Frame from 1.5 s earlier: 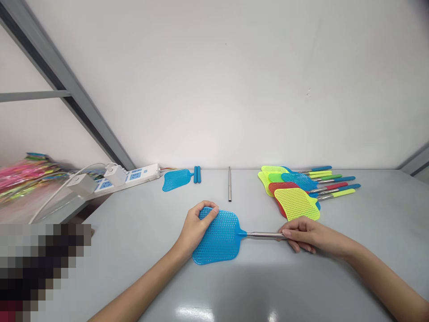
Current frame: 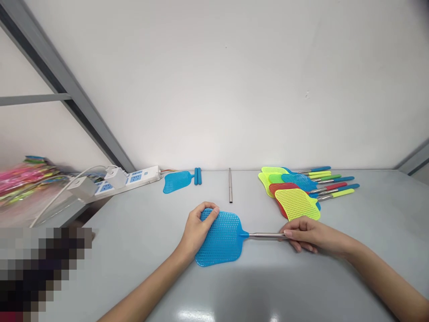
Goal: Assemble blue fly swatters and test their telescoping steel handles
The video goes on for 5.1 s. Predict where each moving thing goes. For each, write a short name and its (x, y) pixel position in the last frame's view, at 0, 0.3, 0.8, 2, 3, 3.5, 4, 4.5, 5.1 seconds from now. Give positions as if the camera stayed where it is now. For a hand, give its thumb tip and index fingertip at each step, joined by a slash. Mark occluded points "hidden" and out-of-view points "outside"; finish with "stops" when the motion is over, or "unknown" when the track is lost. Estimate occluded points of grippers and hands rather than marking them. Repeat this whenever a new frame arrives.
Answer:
blue fly swatter with telescoping steel handle: (225, 238) (224, 237) (224, 235) (208, 238) (206, 241) (205, 236) stops
left hand: (219, 209)/(218, 212) (219, 208)/(218, 211) (220, 210)/(220, 212) (248, 255)/(247, 263) (251, 259)/(248, 267) (248, 254)/(247, 263) (250, 255)/(244, 266) (250, 255)/(244, 265) (247, 253)/(241, 261)
right hand: (284, 233)/(286, 246) (284, 233)/(292, 247) (284, 233)/(285, 245) (285, 249)/(299, 262) (257, 260)/(271, 273) (255, 256)/(278, 260) (258, 255)/(281, 261) (260, 255)/(284, 256) (261, 257)/(285, 257)

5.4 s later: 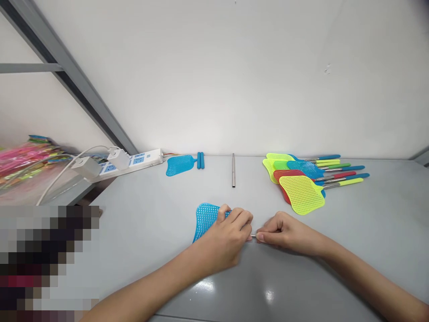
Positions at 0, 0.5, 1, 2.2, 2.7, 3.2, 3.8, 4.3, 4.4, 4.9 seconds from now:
blue fly swatter with telescoping steel handle: (208, 217) (208, 221) (207, 222) (205, 211) (204, 209) (204, 210) (205, 209) (203, 212) (204, 212) (204, 222)
left hand: (243, 234)/(246, 239) (249, 237)/(250, 244) (247, 240)/(246, 249) (246, 233)/(243, 242) (247, 232)/(240, 241) (246, 232)/(239, 241) (248, 232)/(242, 237) (248, 232)/(238, 236) (249, 234)/(240, 237) (246, 239)/(251, 246)
right hand: (259, 236)/(283, 239) (258, 240)/(279, 251) (258, 241)/(279, 252) (259, 235)/(283, 239) (262, 234)/(285, 238) (263, 235)/(287, 240) (265, 234)/(286, 243) (264, 234)/(274, 247) (264, 235)/(275, 247) (254, 237)/(266, 252)

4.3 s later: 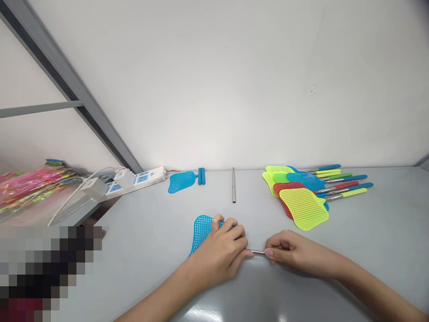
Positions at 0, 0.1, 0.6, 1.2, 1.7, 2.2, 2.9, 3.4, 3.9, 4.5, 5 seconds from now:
blue fly swatter with telescoping steel handle: (204, 230) (205, 231) (205, 241) (207, 224) (206, 218) (204, 216) (200, 215) (200, 220) (199, 232) stops
left hand: (249, 251)/(240, 256) (251, 253)/(242, 256) (249, 259)/(254, 266) (250, 244)/(248, 255) (252, 241)/(246, 247) (250, 239)/(242, 245) (245, 237)/(237, 244) (251, 245)/(245, 254) (253, 259)/(250, 265) (257, 258)/(249, 266) (255, 257)/(244, 264)
right hand: (267, 253)/(278, 268) (267, 254)/(279, 268) (256, 257)/(269, 273) (260, 251)/(274, 263) (262, 247)/(277, 261) (263, 246)/(278, 261) (263, 246)/(280, 262) (261, 247)/(276, 265) (259, 253)/(274, 272) (259, 252)/(270, 272) (258, 253)/(269, 272)

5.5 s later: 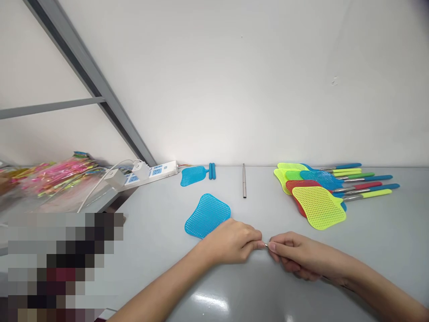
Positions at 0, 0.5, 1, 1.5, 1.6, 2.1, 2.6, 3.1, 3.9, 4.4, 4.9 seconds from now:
blue fly swatter with telescoping steel handle: (208, 216) (207, 211) (206, 210) (203, 208) (203, 209) (203, 209) (200, 208) (199, 210) (196, 214) (190, 220) (190, 207)
left hand: (262, 244)/(250, 250) (258, 238)/(247, 244) (256, 235)/(245, 241) (254, 232)/(244, 239) (254, 232)/(244, 239) (253, 230)/(243, 239) (251, 228)/(240, 236) (250, 228)/(240, 236) (250, 231)/(243, 238) (259, 248)/(259, 251) (257, 238)/(251, 240)
right hand: (268, 242)/(281, 262) (270, 239)/(282, 259) (270, 238)/(283, 257) (271, 237)/(285, 256) (272, 236)/(285, 256) (275, 238)/(289, 256) (276, 237)/(290, 254) (275, 238)/(300, 251) (275, 237)/(279, 254) (267, 244)/(287, 263) (265, 236)/(286, 256)

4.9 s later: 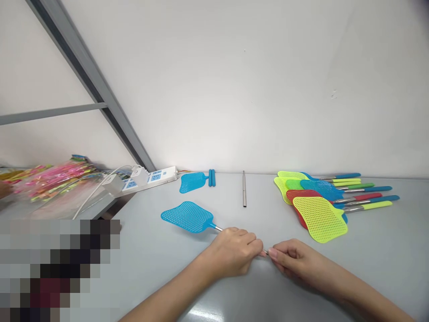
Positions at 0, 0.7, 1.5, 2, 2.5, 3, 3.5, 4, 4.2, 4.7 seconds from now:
blue fly swatter with telescoping steel handle: (189, 217) (193, 220) (192, 218) (192, 215) (192, 213) (189, 219) (185, 227) (186, 216) (185, 214) (182, 210)
left hand: (258, 252)/(252, 253) (264, 251)/(253, 255) (264, 247)/(254, 250) (261, 242)/(253, 244) (261, 244)/(254, 242) (271, 254)/(268, 252) (273, 267)/(266, 265) (275, 263)/(256, 258) (277, 264)/(253, 256) (277, 266)/(248, 253)
right hand: (267, 250)/(288, 272) (271, 251)/(286, 273) (277, 250)/(279, 268) (281, 235)/(286, 262) (280, 239)/(284, 261) (277, 249)/(279, 263) (275, 264)/(291, 281) (274, 258)/(288, 278) (273, 256)/(286, 276) (272, 254)/(285, 274)

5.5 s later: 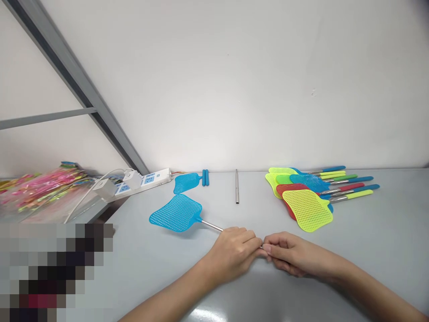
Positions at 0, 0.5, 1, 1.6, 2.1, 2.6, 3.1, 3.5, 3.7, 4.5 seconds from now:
blue fly swatter with telescoping steel handle: (178, 213) (179, 218) (177, 216) (179, 206) (179, 211) (177, 217) (176, 224) (173, 222) (168, 222) (169, 202)
left hand: (266, 252)/(258, 249) (268, 260)/(253, 256) (271, 259)/(247, 254) (265, 248)/(241, 243) (262, 249)/(243, 248) (261, 251)/(248, 252) (260, 251)/(252, 255) (264, 253)/(249, 254) (264, 255)/(249, 257) (260, 250)/(239, 248)
right hand: (262, 245)/(271, 261) (261, 248)/(274, 266) (263, 247)/(285, 271) (261, 241)/(280, 261) (263, 242)/(282, 263) (264, 247)/(281, 270) (262, 249)/(281, 271) (261, 251)/(273, 266) (261, 250)/(272, 267) (258, 244)/(266, 264)

